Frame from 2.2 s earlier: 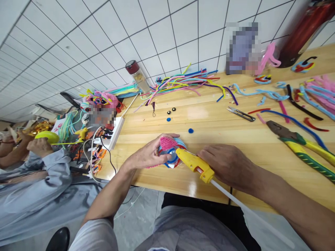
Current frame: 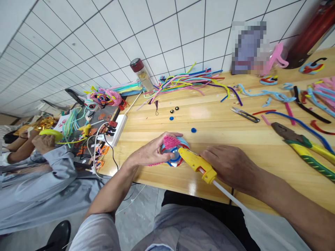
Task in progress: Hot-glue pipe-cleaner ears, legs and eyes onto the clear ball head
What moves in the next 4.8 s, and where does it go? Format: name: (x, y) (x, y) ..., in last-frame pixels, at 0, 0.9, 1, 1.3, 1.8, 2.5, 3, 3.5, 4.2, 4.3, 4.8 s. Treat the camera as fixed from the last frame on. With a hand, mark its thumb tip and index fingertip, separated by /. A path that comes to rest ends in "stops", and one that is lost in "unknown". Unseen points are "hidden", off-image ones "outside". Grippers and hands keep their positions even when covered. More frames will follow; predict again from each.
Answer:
yellow hot glue gun: (198, 164) (202, 160) (202, 160) (201, 161) (207, 154) (209, 165) (204, 161) (200, 162) (203, 166) (204, 166) (202, 164)
pink pipe-cleaner ear: (170, 142) (175, 139) (174, 139) (178, 140) (173, 133) (175, 140) stops
left hand: (176, 158)/(180, 138) (179, 163)/(182, 142) (180, 162)/(182, 143) (182, 163)/(183, 142) (185, 154)/(174, 138) (169, 154)/(176, 135) (169, 151)/(177, 135) stops
right hand: (203, 160)/(204, 164) (209, 159)/(201, 160) (208, 159)/(200, 160) (207, 159)/(200, 162) (203, 158)/(202, 157) (200, 174)/(211, 179) (196, 169)/(206, 174) (193, 169)/(203, 174) (196, 173)/(204, 176) (196, 172)/(204, 176) (194, 170)/(203, 174)

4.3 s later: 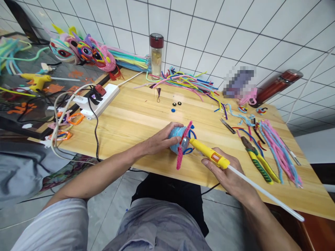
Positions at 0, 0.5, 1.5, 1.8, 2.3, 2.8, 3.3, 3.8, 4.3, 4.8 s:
yellow hot glue gun: (211, 154) (210, 152) (196, 136) (196, 135) (193, 137) (193, 138) (195, 138) (198, 135) stops
clear ball head with pipe cleaners: (181, 141) (180, 139) (175, 127) (176, 127) stops
pink pipe-cleaner ear: (188, 128) (188, 128) (176, 116) stops
left hand: (183, 139)/(185, 127) (184, 137)/(182, 127) (176, 125)/(173, 114) (176, 126)/(173, 115) (176, 127)/(173, 116) stops
right hand: (203, 158)/(208, 162) (202, 156)/(208, 161) (194, 140)/(194, 140) (193, 140)/(193, 140) (192, 142)/(193, 143) (193, 141)/(193, 142) (193, 143)/(194, 144) (194, 140)/(198, 145) (193, 140)/(193, 142) (195, 141)/(193, 144)

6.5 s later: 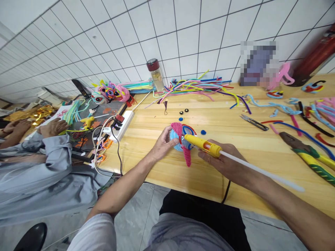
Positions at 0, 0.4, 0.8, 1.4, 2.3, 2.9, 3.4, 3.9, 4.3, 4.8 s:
left hand: (178, 139)/(178, 128) (178, 139)/(177, 127) (178, 140)/(178, 127) (179, 139)/(178, 127) (179, 139)/(179, 129) (180, 140)/(179, 129) (180, 141)/(180, 130) (180, 140)/(179, 130) (179, 141)/(179, 129) (175, 131)/(179, 120)

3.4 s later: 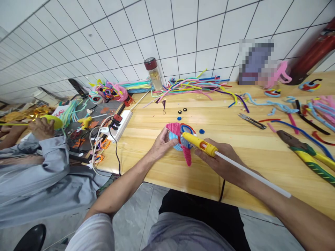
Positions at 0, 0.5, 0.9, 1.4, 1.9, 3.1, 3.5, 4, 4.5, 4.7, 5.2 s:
left hand: (178, 140)/(179, 129) (178, 140)/(178, 129) (177, 140)/(177, 128) (173, 130)/(177, 119) (166, 120)/(178, 125) (177, 141)/(176, 126) (178, 143)/(178, 125) (180, 143)/(180, 125) stops
right hand: (196, 149)/(199, 152) (198, 150)/(200, 152) (197, 149)/(200, 152) (195, 152)/(197, 152) (196, 152)/(198, 153) (196, 153)/(198, 155) (196, 152)/(199, 154) (196, 148)/(194, 150) stops

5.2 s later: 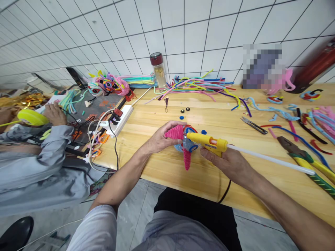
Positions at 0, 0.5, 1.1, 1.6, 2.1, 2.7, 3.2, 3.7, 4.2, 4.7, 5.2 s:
right hand: (199, 148)/(195, 148) (199, 149)/(195, 147) (200, 147)/(202, 154) (202, 148)/(204, 154) (202, 147)/(201, 152) (201, 148)/(203, 154) (202, 148)/(203, 154) (201, 148)/(201, 153) (201, 149)/(202, 155) (203, 147)/(201, 150) (204, 147)/(204, 151)

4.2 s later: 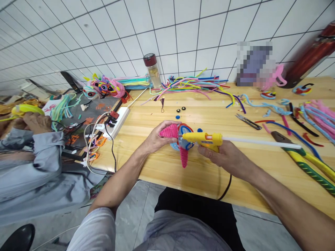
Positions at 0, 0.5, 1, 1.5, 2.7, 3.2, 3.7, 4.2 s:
yellow hot glue gun: (204, 139) (207, 137) (208, 137) (215, 125) (206, 133) (199, 133) (198, 137) (201, 136)
clear ball head with pipe cleaners: (183, 139) (184, 138) (184, 137) (180, 137) (175, 138) stops
pink pipe-cleaner ear: (170, 132) (171, 132) (170, 130) (169, 125) stops
left hand: (178, 141)/(179, 123) (179, 141)/(179, 123) (177, 140)/(178, 122) (175, 134)/(177, 120) (174, 134)/(174, 116) stops
right hand: (196, 147)/(197, 153) (197, 145)/(196, 148) (199, 145)/(200, 149) (204, 131)/(203, 134) (196, 140)/(195, 143) (191, 140)/(189, 143) (191, 145)/(189, 147) (192, 143)/(189, 145)

